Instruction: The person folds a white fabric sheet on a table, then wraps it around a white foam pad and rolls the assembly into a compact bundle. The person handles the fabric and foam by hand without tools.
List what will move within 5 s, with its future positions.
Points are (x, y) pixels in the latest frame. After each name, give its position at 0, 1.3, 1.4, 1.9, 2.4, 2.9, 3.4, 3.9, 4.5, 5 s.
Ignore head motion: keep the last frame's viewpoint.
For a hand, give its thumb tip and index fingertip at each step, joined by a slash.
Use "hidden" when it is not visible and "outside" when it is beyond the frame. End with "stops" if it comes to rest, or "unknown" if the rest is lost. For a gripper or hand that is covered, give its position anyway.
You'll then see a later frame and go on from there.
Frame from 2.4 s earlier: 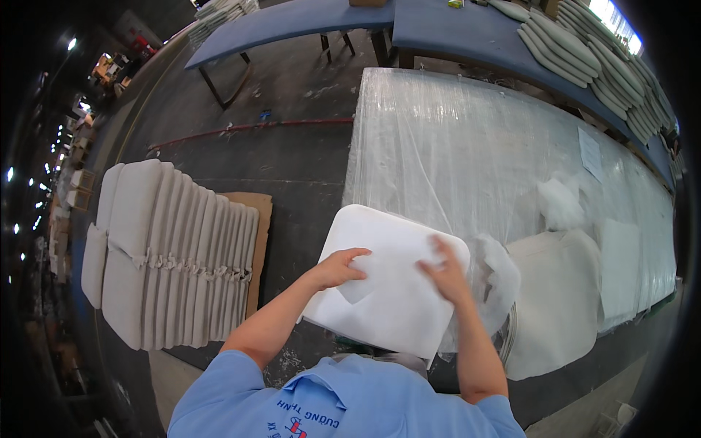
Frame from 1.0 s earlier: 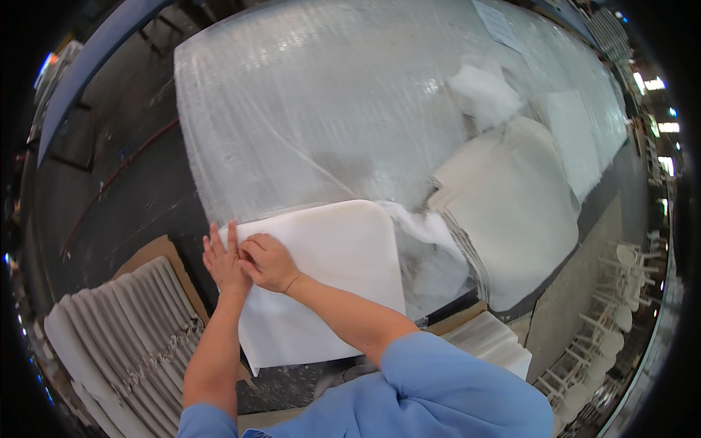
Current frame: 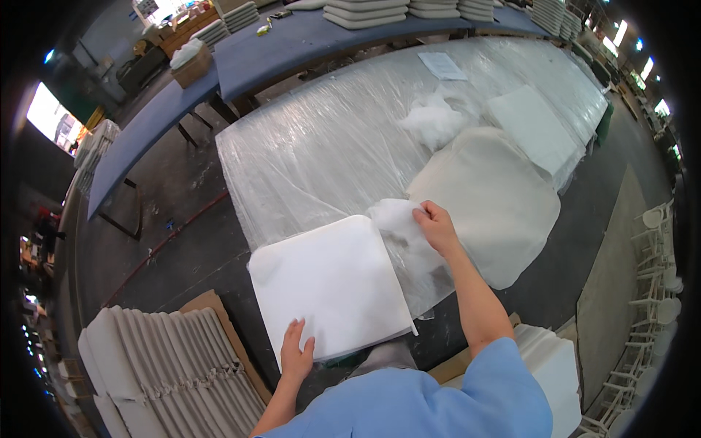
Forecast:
large torn piece of white fiber batting: (403, 232) (367, 345) (366, 344) (419, 282) (402, 167) stops
small white fiber tuft: hidden hidden hidden (310, 325) (319, 309) (317, 286) (267, 313) (286, 325) (287, 315) (344, 279)
left hand: (312, 337)/(302, 317) (372, 332)/(372, 330) (372, 329)/(371, 332) (292, 317)/(300, 311) (295, 309)/(306, 300) (291, 286)/(305, 274) (246, 311)/(265, 298) (263, 317)/(282, 307) (261, 310)/(280, 296) (325, 277)/(331, 271)
right hand: (416, 215)/(416, 212) (371, 320)/(374, 318) (370, 319)/(372, 317) (418, 230)/(415, 235) (423, 121)/(440, 121) (349, 294)/(344, 268) (326, 322)/(320, 318) (307, 321)/(316, 325) (309, 312)/(310, 313) (363, 278)/(364, 283)

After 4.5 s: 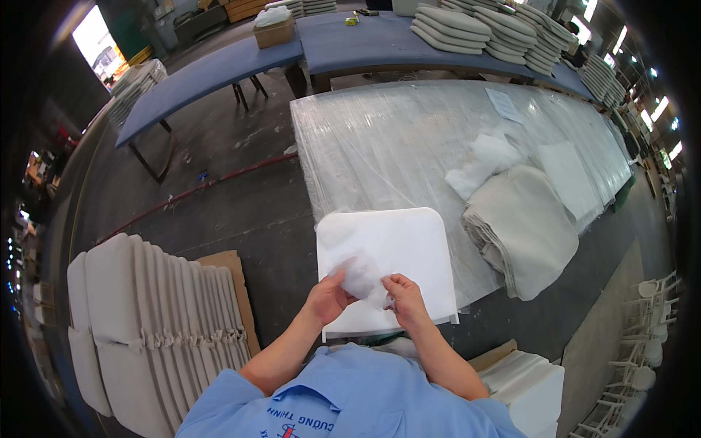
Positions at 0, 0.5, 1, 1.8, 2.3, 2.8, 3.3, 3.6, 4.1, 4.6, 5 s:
small white fiber tuft: (363, 278) (412, 259) (419, 225) (424, 229) (422, 228) (421, 223) (424, 225) stops
left hand: (342, 268)/(358, 259) (400, 251)/(402, 249) (414, 220)/(409, 216) (429, 234)/(425, 211) (431, 237)/(426, 212) stops
right hand: (384, 279)/(382, 281) (429, 261)/(428, 265) (434, 225)/(436, 228) (438, 234)/(439, 238) (437, 222)/(435, 226) (434, 223)/(437, 228) (433, 217)/(431, 221) (430, 215)/(427, 220) (436, 220)/(432, 224) (436, 242)/(435, 235) (440, 237)/(437, 236)

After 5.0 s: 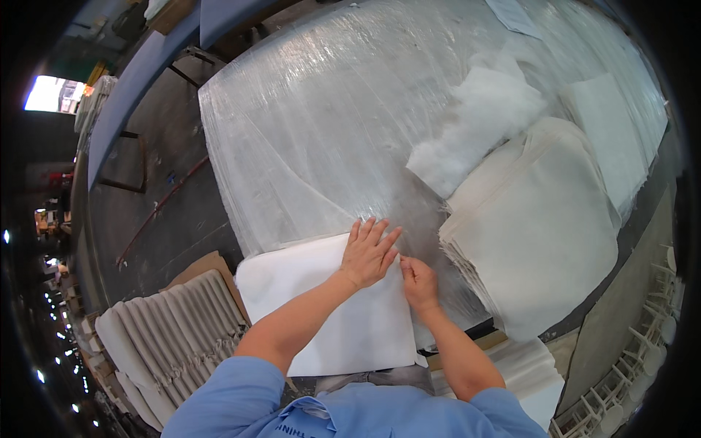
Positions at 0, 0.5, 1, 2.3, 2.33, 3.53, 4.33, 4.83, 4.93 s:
small white fiber tuft: (386, 243) (380, 246) (374, 245) (372, 252) stops
left hand: (392, 248)/(396, 228) (381, 232)/(377, 228) (363, 246)/(361, 227) (326, 399)/(323, 386) (322, 401)/(320, 389) (256, 312)/(246, 298) (265, 278)/(253, 253) (251, 312)/(230, 298) (264, 332)/(238, 321)
right hand: (403, 263)/(400, 258) (383, 274)/(379, 275) (425, 279)/(418, 284) (360, 355)/(363, 352) (361, 349)/(365, 345) (291, 305)/(291, 296) (319, 319)/(331, 302) (336, 349)/(348, 324) (349, 350)/(357, 327)

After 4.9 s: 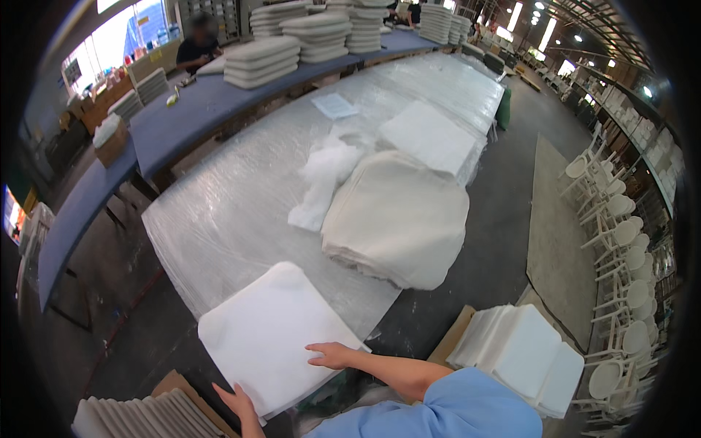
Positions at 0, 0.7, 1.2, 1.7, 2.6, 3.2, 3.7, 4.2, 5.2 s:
thin white square fabric sheet: (429, 137) (429, 137) (429, 137) (429, 137) (442, 129) (547, 170) (485, 330) (441, 399) (377, 433)
left hand: (232, 384)/(207, 383) (279, 330)/(258, 313) (390, 247)/(359, 224) unknown
right hand: (304, 362)/(303, 348) (392, 303)/(389, 306) (401, 171)/(401, 169) (381, 157)/(384, 153) (475, 125)/(473, 125) (568, 168)/(566, 162) (484, 318)/(482, 310) (472, 380)/(479, 357) (459, 397)/(455, 396)

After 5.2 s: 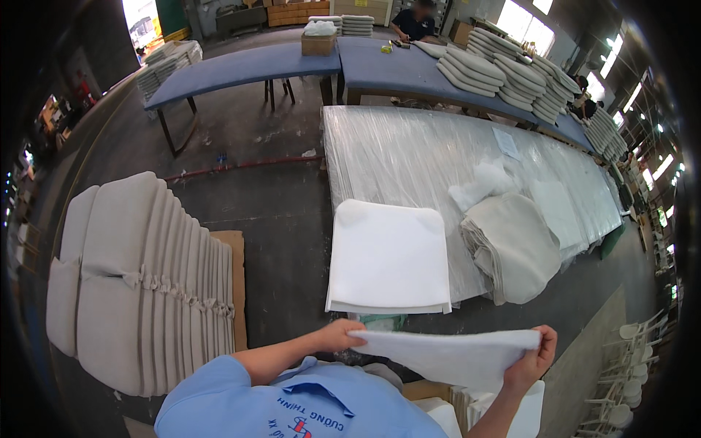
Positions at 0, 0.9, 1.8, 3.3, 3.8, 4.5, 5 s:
thin white square fabric sheet: (451, 354) (405, 224) (393, 243) (388, 249) stops
left hand: (368, 342)/(369, 338) (357, 146)/(353, 145) (344, 244)/(334, 247) (341, 279)/(339, 284) (319, 268)/(317, 274) (311, 266)/(310, 270) (334, 249)/(327, 252)
right hand: (538, 336)/(536, 334) (476, 181)/(474, 182) (450, 256)/(452, 261) (443, 283)/(441, 286) (448, 278)/(451, 284) (456, 277)/(459, 282) (441, 262)/(446, 268)

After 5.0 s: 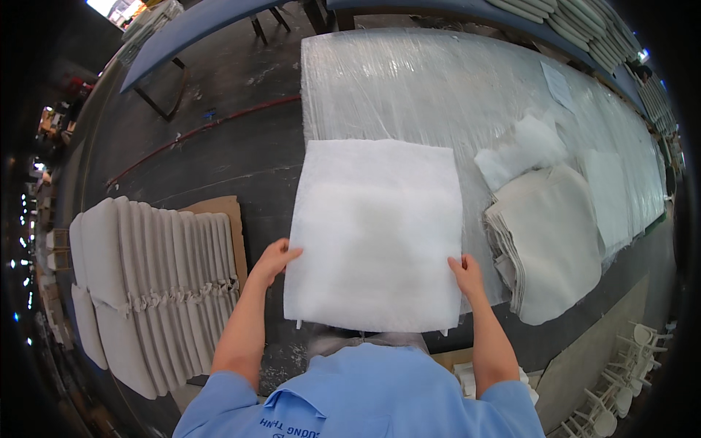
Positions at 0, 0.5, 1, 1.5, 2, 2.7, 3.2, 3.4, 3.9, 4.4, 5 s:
thin white square fabric sheet: (376, 237) (375, 234) (372, 230) (375, 236) (374, 232) (377, 229) (377, 223) (377, 222) (380, 223) (379, 218) (378, 227)
left hand: (302, 250)/(298, 249) (310, 209)/(313, 210) (304, 184)/(303, 190) (290, 193)/(288, 199) (297, 193)/(294, 194) (317, 147)/(316, 155) (294, 143)/(290, 150) (290, 142)/(285, 149) (285, 139)/(280, 144) (313, 191)/(312, 189) (325, 258)/(322, 254)
right hand: (449, 259)/(455, 265) (444, 231)/(440, 234) (451, 204)/(451, 210) (463, 215)/(466, 222) (457, 211)/(462, 219) (438, 159)/(439, 167) (464, 167)/(463, 166) (469, 168)/(468, 169) (477, 168)/(476, 170) (453, 196)/(453, 198) (433, 253)/(437, 247)

